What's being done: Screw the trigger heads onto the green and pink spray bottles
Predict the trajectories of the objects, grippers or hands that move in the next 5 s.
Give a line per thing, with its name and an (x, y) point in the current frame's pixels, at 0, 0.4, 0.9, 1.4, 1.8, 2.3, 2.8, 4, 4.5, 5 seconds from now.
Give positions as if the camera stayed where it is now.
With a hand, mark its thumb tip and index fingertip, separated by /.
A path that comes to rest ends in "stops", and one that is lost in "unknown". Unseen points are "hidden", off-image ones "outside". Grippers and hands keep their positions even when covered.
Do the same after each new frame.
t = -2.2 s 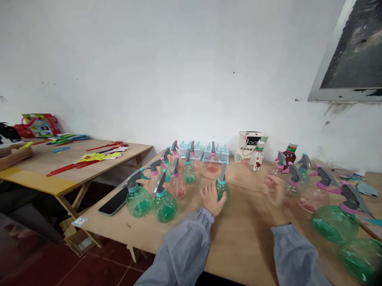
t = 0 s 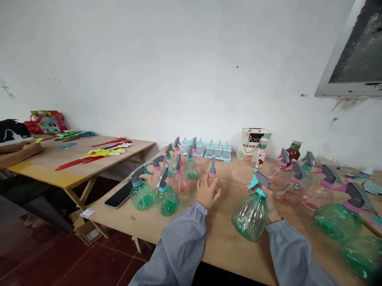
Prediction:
green spray bottle: (251, 214) (249, 212) (302, 214) (306, 212) stops
pink spray bottle: (212, 180) (212, 179) (212, 179) (223, 186) (239, 201) (248, 213) (246, 216) (258, 218) (329, 246) (330, 246)
green spray bottle: (167, 199) (167, 199) (167, 199) (167, 199) (167, 199) (173, 198) (208, 186) (208, 187) (210, 188) (217, 195)
left hand: (218, 190)/(218, 178) (217, 190)/(218, 178) (217, 191)/(218, 178) (228, 198)/(229, 185) (236, 217)/(236, 199) (181, 196)/(165, 190) (214, 186)/(203, 176) (212, 188)/(203, 178) (213, 189)/(205, 178) (217, 193)/(213, 183)
right hand: (260, 183)/(246, 177) (257, 184)/(250, 181) (306, 194)/(307, 192) unknown

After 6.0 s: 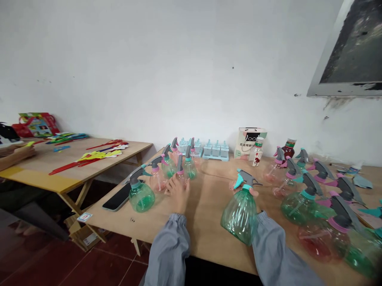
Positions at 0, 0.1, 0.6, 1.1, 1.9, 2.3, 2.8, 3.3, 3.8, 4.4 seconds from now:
green spray bottle: (240, 213) (237, 212) (234, 213) (229, 208) (244, 183) (253, 168) stops
pink spray bottle: (180, 181) (183, 179) (188, 180) (189, 180) (189, 180) (201, 181) (220, 189) (226, 197) (230, 202) (225, 206)
green spray bottle: (190, 168) (190, 168) (190, 168) (190, 168) (190, 168) (190, 168) (190, 168) (188, 166) (198, 173) (205, 177)
left hand: (187, 178)/(175, 174) (189, 179)/(178, 174) (193, 180)/(184, 173) (193, 180)/(184, 173) (193, 181)/(185, 174) (205, 187)/(198, 174) (226, 198)/(214, 182) (197, 166)/(187, 158) (202, 178)/(192, 169) (209, 186)/(200, 172)
right hand: (248, 188)/(228, 185) (250, 188)/(227, 183) (247, 187)/(229, 183) (241, 185)/(226, 177) (236, 181)/(252, 175) (243, 170)/(260, 169) (221, 188)/(227, 170) (222, 192)/(221, 186) (228, 188)/(225, 178) (232, 184)/(228, 182)

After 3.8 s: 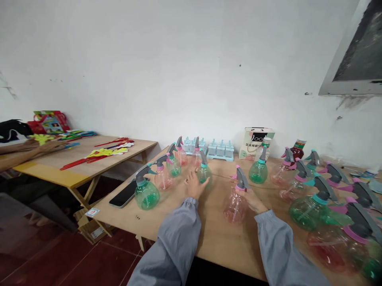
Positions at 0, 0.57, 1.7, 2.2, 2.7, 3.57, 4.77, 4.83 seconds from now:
pink spray bottle: (236, 204) (232, 208) (236, 191) (275, 192) (273, 189) stops
green spray bottle: (204, 172) (210, 178) (210, 177) (210, 177) (219, 184) (240, 200) (230, 213) (230, 212)
pink spray bottle: (197, 157) (197, 157) (197, 157) (197, 157) (197, 157) (199, 152) (202, 174) (202, 173)
left hand: (207, 177)/(197, 169) (214, 186)/(205, 172) (214, 185)/(205, 172) (214, 186)/(205, 173) (226, 195)/(214, 179) (206, 157)/(204, 151) (208, 185)/(208, 175) (208, 185)/(208, 175)
right hand: (234, 189)/(231, 179) (239, 185)/(234, 183) (241, 177)/(241, 176) (272, 177)/(276, 170) (241, 183)/(249, 171) (237, 184)/(236, 174) (241, 183)/(227, 177) (241, 182)/(227, 176)

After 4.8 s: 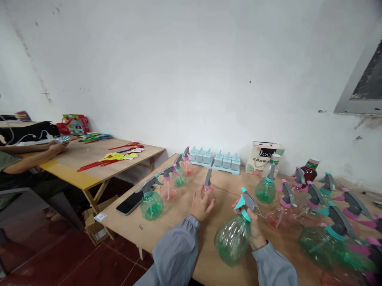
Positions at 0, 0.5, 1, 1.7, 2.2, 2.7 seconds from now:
green spray bottle: (233, 238) (235, 241) (253, 229) (291, 242) (289, 249) (289, 249)
pink spray bottle: (207, 192) (208, 194) (207, 193) (207, 194) (220, 210) (235, 238)
left hand: (212, 201)/(212, 190) (212, 202)/(212, 191) (211, 203)/(212, 192) (211, 203)/(212, 191) (226, 224)/(228, 207) (186, 227)/(191, 215)
right hand: (247, 205)/(232, 195) (245, 206)/(232, 201) (262, 210)/(255, 206) (298, 224)/(301, 217) (249, 234)/(262, 224) (239, 213)/(236, 201)

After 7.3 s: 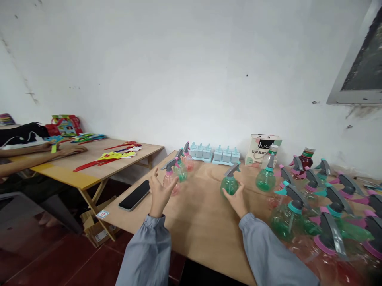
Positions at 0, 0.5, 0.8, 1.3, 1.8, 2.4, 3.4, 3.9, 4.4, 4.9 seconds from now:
green spray bottle: (230, 184) (246, 175) stops
pink spray bottle: (171, 181) (172, 180) (172, 182) (177, 201) (192, 206) (198, 215) (220, 220) (229, 208) (234, 207) (239, 205)
green spray bottle: (181, 170) (181, 170) (181, 170) (181, 170) (181, 170) (181, 170) (181, 170) (180, 170) (196, 193) (214, 208)
left hand: (176, 177)/(159, 167) (180, 181)/(167, 171) (178, 182)/(169, 175) (184, 182)/(176, 171) (194, 184)/(193, 183) (205, 189)/(202, 191) (226, 199)/(220, 192) (185, 165)/(178, 165) (200, 175)/(197, 167) (210, 180)/(210, 170)
right hand: (224, 188)/(236, 180) (239, 175)/(254, 176) (238, 178)/(256, 178) (239, 192)/(249, 188) (239, 197)/(247, 193) (239, 197)/(244, 193) (224, 236)/(224, 198) (225, 214)/(229, 197) (230, 212)/(234, 197) (232, 210)/(236, 196)

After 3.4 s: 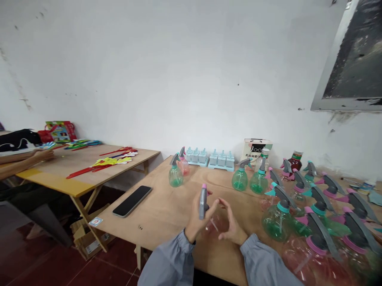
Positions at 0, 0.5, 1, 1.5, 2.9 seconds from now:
pink spray bottle: (213, 222) (223, 210) (228, 209) (233, 208) (242, 199)
green spray bottle: (175, 175) (175, 174) (190, 196) (206, 209) (212, 228)
left hand: (218, 200)/(213, 195) (180, 169)/(174, 169) (195, 178)/(192, 171) (203, 183)/(203, 173) (206, 185)/(209, 193)
right hand: (217, 238)/(218, 200) (218, 216)/(223, 199) (223, 214)/(228, 200) (225, 212)/(230, 199) (235, 203)/(252, 193)

